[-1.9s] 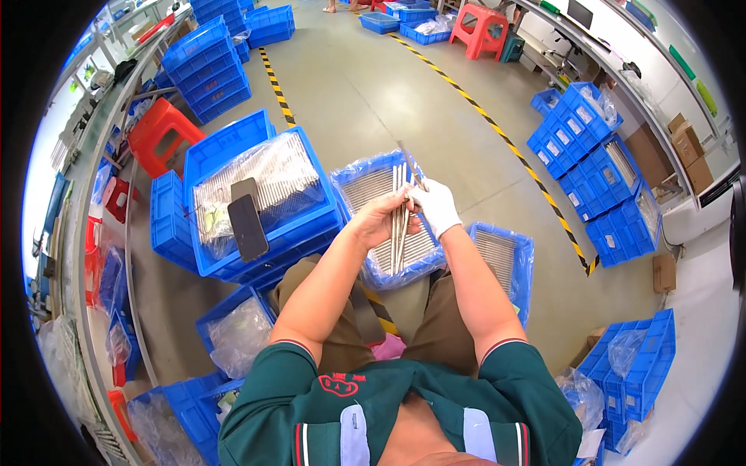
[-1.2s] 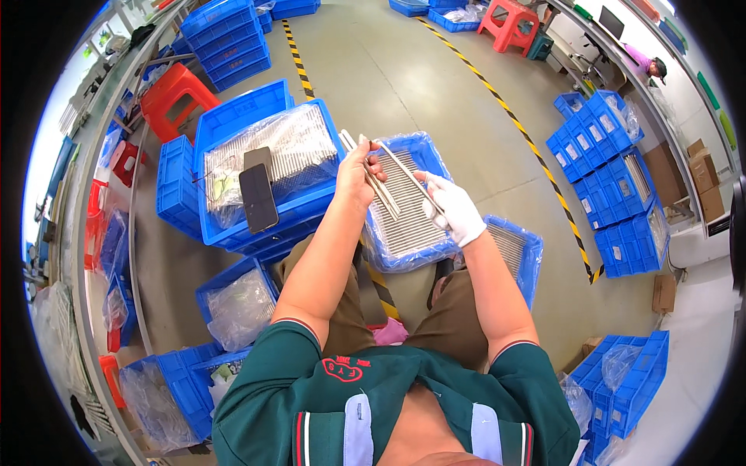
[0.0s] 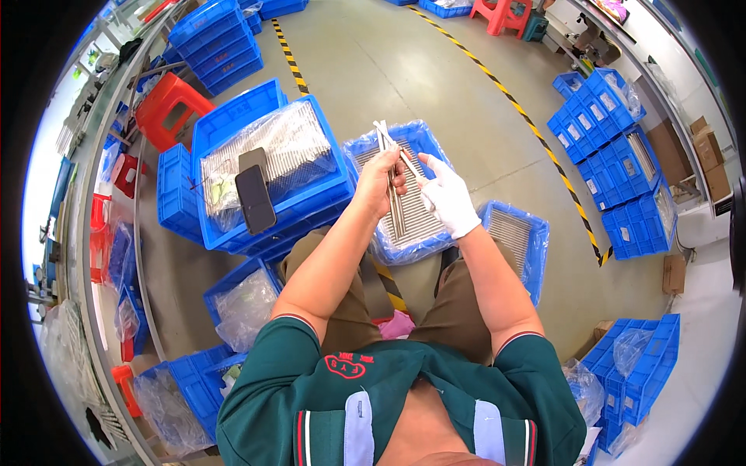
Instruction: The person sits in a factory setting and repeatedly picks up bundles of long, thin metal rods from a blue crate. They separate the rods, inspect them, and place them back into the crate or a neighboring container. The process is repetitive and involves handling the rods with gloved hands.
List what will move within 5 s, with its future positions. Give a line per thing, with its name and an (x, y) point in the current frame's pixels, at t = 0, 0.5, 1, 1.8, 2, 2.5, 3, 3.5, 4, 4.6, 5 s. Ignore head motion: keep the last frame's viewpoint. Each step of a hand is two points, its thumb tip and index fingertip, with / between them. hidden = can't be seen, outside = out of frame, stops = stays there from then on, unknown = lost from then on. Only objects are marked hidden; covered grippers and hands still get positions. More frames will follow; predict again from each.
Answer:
bundle of metal rods: (392, 181) (408, 190) (411, 193) (413, 193) (409, 193) (411, 165) (437, 168) (401, 184) (389, 186) hidden hidden
small metal ring gauge: hidden hidden hidden hidden hidden hidden (379, 136) (362, 147) (364, 153) (363, 156) (369, 157)
left hand: (394, 149)/(404, 156) (421, 165)/(428, 172) (428, 175)/(432, 182) (415, 163)/(425, 178) (407, 161)/(419, 171) (417, 158)/(425, 172) (376, 132)/(386, 144) (354, 143)/(367, 157) (357, 149)/(370, 161) (355, 149)/(368, 166) (361, 153)/(374, 164)
right hand: (420, 182)/(420, 160) (430, 158)/(417, 166) (440, 146)/(420, 165) (433, 166)/(430, 167) (424, 166)/(417, 167) (410, 199)/(417, 209) (452, 189)/(462, 184) (421, 187)/(424, 181) (398, 192)/(400, 178) (387, 184)/(389, 184) (424, 163)/(429, 175)

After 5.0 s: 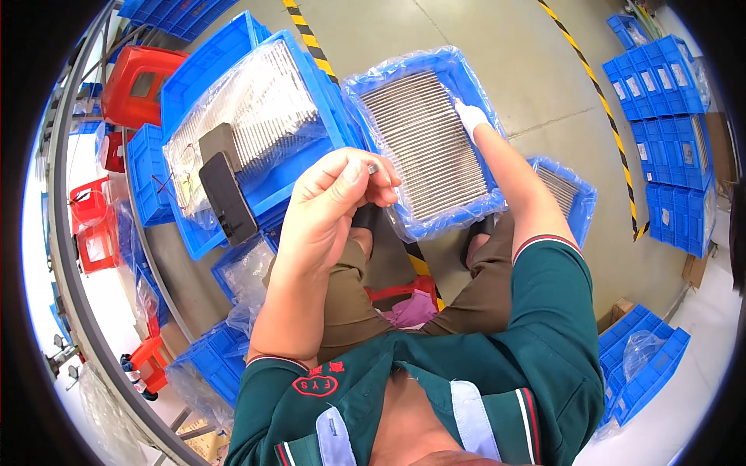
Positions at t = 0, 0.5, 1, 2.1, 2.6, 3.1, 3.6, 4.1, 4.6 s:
bundle of metal rods: hidden hidden hidden (514, 248) (517, 248) (528, 243) (540, 237) (554, 230) (585, 102)
small metal ring gauge: (372, 169) (377, 163) (422, 171) (470, 172) (464, 177) (456, 174) hidden hidden hidden
left hand: (356, 165)/(383, 179) (363, 161)/(387, 173) (412, 162)/(430, 178) (468, 162)/(470, 179) (460, 170)/(463, 184) (451, 168)/(457, 178) (409, 131)/(423, 148) (377, 95)/(396, 122) (337, 89)/(362, 110)
right hand: (454, 99)/(459, 111) (453, 91)/(459, 105) (559, 220)/(561, 215) (530, 264)/(529, 260) (530, 268)/(530, 263) (547, 276)/(546, 277) (541, 274)/(542, 276) (551, 252)/(545, 259) (561, 167)/(552, 168)

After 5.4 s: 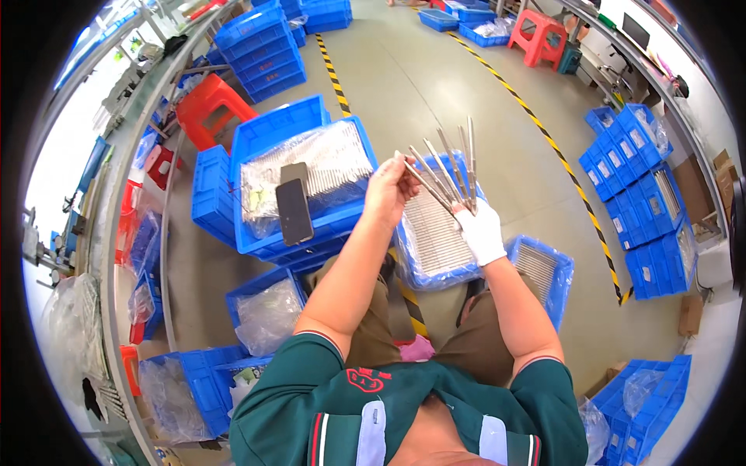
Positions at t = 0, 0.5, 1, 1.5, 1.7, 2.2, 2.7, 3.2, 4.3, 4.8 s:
bundle of metal rods: (449, 175) (458, 164) (491, 153) (515, 161) (520, 163) (544, 163) (466, 154) (448, 178) (450, 174) (461, 165)
left hand: (397, 156)/(411, 163) (448, 183)/(452, 194) (457, 203)/(458, 215) (472, 221)/(474, 236) (470, 216)/(473, 234) (447, 200)/(449, 220) (463, 216)/(465, 234) (392, 150)/(406, 159) (434, 174)/(432, 190) (449, 188)/(453, 197)
right hand: (455, 205)/(456, 211) (461, 194)/(460, 197) (476, 176)/(473, 185) (489, 174)/(489, 184) (493, 174)/(493, 184) (521, 172)/(517, 179) (452, 185)/(454, 187) (455, 206)/(454, 213) (452, 205)/(453, 204) (462, 189)/(463, 189)

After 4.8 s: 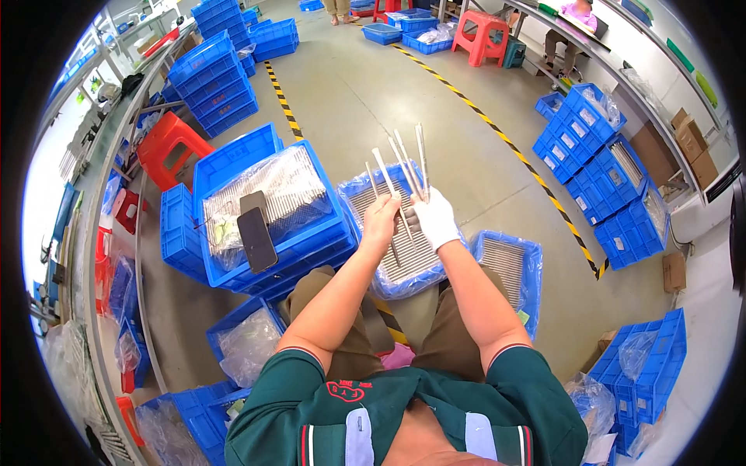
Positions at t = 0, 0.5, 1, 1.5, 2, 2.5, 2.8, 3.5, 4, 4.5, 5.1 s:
bundle of metal rods: (408, 172) (447, 165) (430, 168) (422, 170) (398, 186) (405, 190) (406, 190) (407, 187) (417, 181) (450, 215) (407, 219)
left hand: (398, 197)/(404, 204) (425, 224)/(424, 238) (407, 207)/(415, 225) (398, 199)/(406, 212) (342, 169)/(357, 176) (382, 182)/(394, 189) (383, 184)/(391, 194) (394, 192)/(402, 199) (405, 195)/(411, 205) (436, 242)/(434, 256) (410, 215)/(418, 230)
right hand: (412, 195)/(413, 195) (429, 179)/(432, 187) (420, 190)/(419, 196) (421, 190)/(423, 198) (410, 215)/(413, 222) (411, 211)/(411, 211) (411, 212)/(412, 211) (409, 209)/(407, 208) (417, 198)/(417, 202) (465, 162)/(464, 167) (406, 199)/(410, 206)

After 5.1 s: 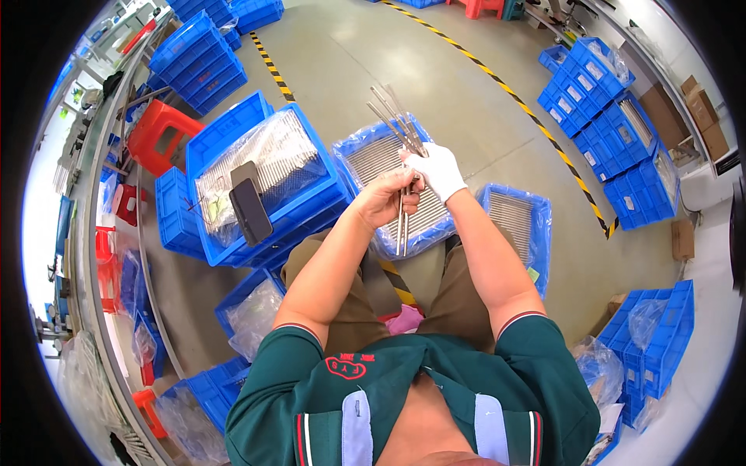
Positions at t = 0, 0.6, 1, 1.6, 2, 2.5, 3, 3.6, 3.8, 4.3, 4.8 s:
bundle of metal rods: (404, 175) (354, 160) (378, 171) (395, 170) (407, 187) (411, 192) (391, 183) (360, 165) (379, 171) (388, 174) (403, 188)
left hand: (407, 170)/(417, 186) (343, 131)/(355, 135) (375, 138)/(389, 146) (407, 153)/(413, 164) (424, 176)/(424, 187) (411, 164)/(421, 180) (395, 154)/(403, 166) (347, 130)/(362, 136) (382, 139)/(395, 148) (402, 151)/(411, 157) (422, 175)/(422, 185)
right hand: (402, 153)/(408, 160) (416, 166)/(412, 167) (410, 171)/(410, 171) (410, 159)/(415, 164) (418, 142)/(420, 151) (438, 131)/(439, 144) (416, 143)/(420, 151) (413, 170)/(411, 176) (408, 167)/(403, 163) (410, 161)/(406, 154) (409, 148)/(411, 156)

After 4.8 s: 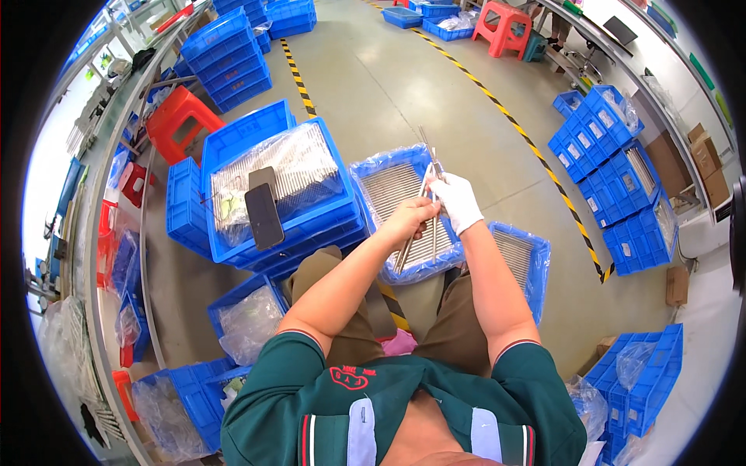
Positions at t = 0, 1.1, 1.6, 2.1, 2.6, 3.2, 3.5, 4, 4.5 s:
bundle of metal rods: (417, 216) (399, 200) (374, 186) (396, 200) (395, 201) (419, 211) (411, 216) (418, 218) (413, 209)
left hand: (437, 206)/(436, 215) (402, 170)/(411, 181) (361, 151)/(375, 160) (400, 169)/(410, 178) (400, 172)/(406, 182) (434, 190)/(440, 197) (431, 200)/(432, 209) (427, 194)/(432, 205) (414, 182)/(424, 195)
right hand: (429, 178)/(429, 186) (433, 183)/(429, 185) (424, 206)/(412, 195) (426, 198)/(425, 181) (427, 201)/(424, 184) (442, 172)/(427, 185) (425, 171)/(426, 179) (457, 166)/(454, 180) (428, 191)/(423, 188)

